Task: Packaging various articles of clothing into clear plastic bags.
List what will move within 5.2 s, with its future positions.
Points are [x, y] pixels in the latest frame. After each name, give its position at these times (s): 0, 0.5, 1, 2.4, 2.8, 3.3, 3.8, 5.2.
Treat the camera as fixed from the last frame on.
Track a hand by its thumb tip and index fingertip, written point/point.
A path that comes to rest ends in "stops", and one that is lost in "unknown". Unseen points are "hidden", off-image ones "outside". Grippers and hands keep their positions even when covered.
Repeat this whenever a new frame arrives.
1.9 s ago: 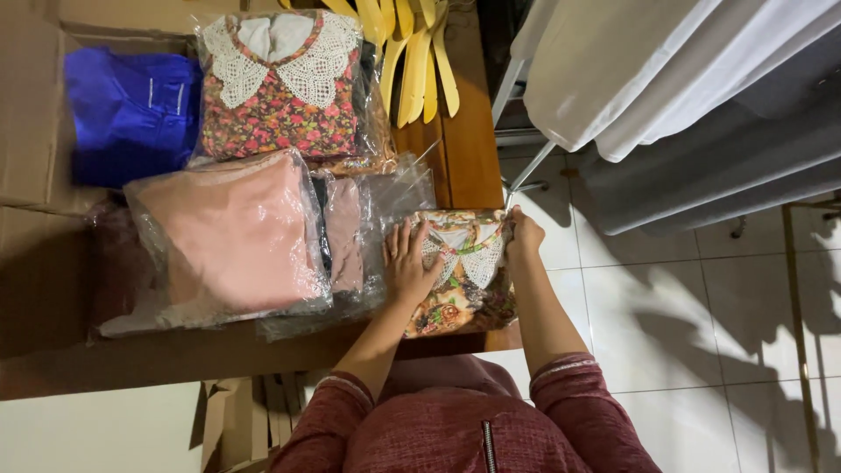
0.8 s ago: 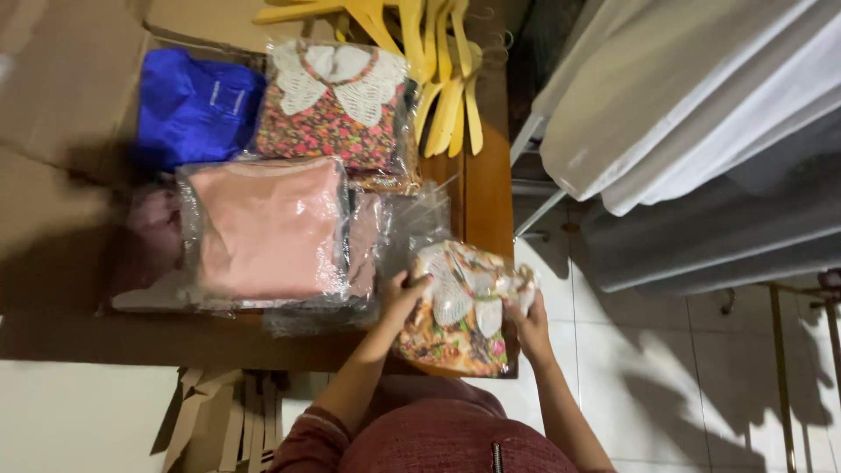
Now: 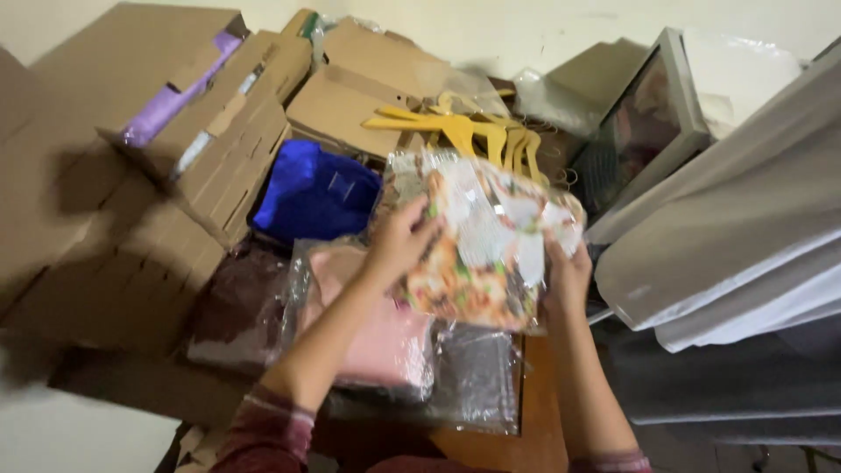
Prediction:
bagged orange floral blouse with lace collar: [489, 246] [440, 199] [445, 192] stops
clear plastic bag: [473, 378] [473, 378] [473, 378] [473, 378] [473, 378] [471, 331] [499, 371] [495, 353]
left hand: [443, 224]/[433, 215] [406, 181]/[388, 173] [442, 175]/[434, 147] [437, 239]/[442, 203] [479, 402]/[495, 385] [442, 369]/[427, 340] [450, 368]/[442, 333] unknown
right hand: [547, 238]/[553, 227] [488, 185]/[515, 175] [455, 183]/[475, 160] [502, 285]/[518, 267] [471, 373]/[473, 360] [476, 368]/[478, 368] [579, 422]/[575, 419] [472, 374]/[482, 373]

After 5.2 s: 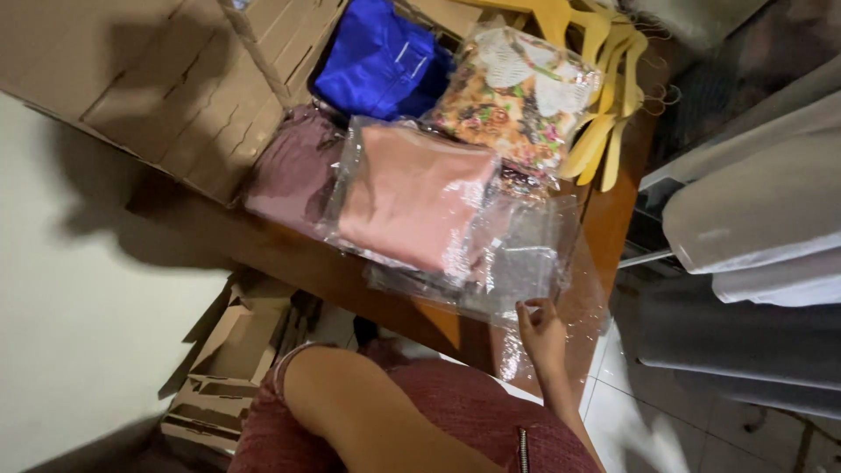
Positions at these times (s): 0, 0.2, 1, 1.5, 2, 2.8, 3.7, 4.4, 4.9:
clear plastic bag: [545, 289] [556, 291] [606, 245] [606, 245] [606, 245] [606, 245] [557, 272] [592, 278] [591, 275]
blue satin garment: [381, 63] [381, 63] [440, 61] [443, 45] [575, 65] [575, 338] outside [592, 443] [616, 413]
right hand: [520, 305]/[529, 306] [528, 296]/[534, 294] [470, 206]/[468, 185] [467, 194]/[471, 183] [527, 245]/[528, 235] [578, 350]/[581, 340] outside [626, 463]/[617, 463] [626, 432]/[621, 426]

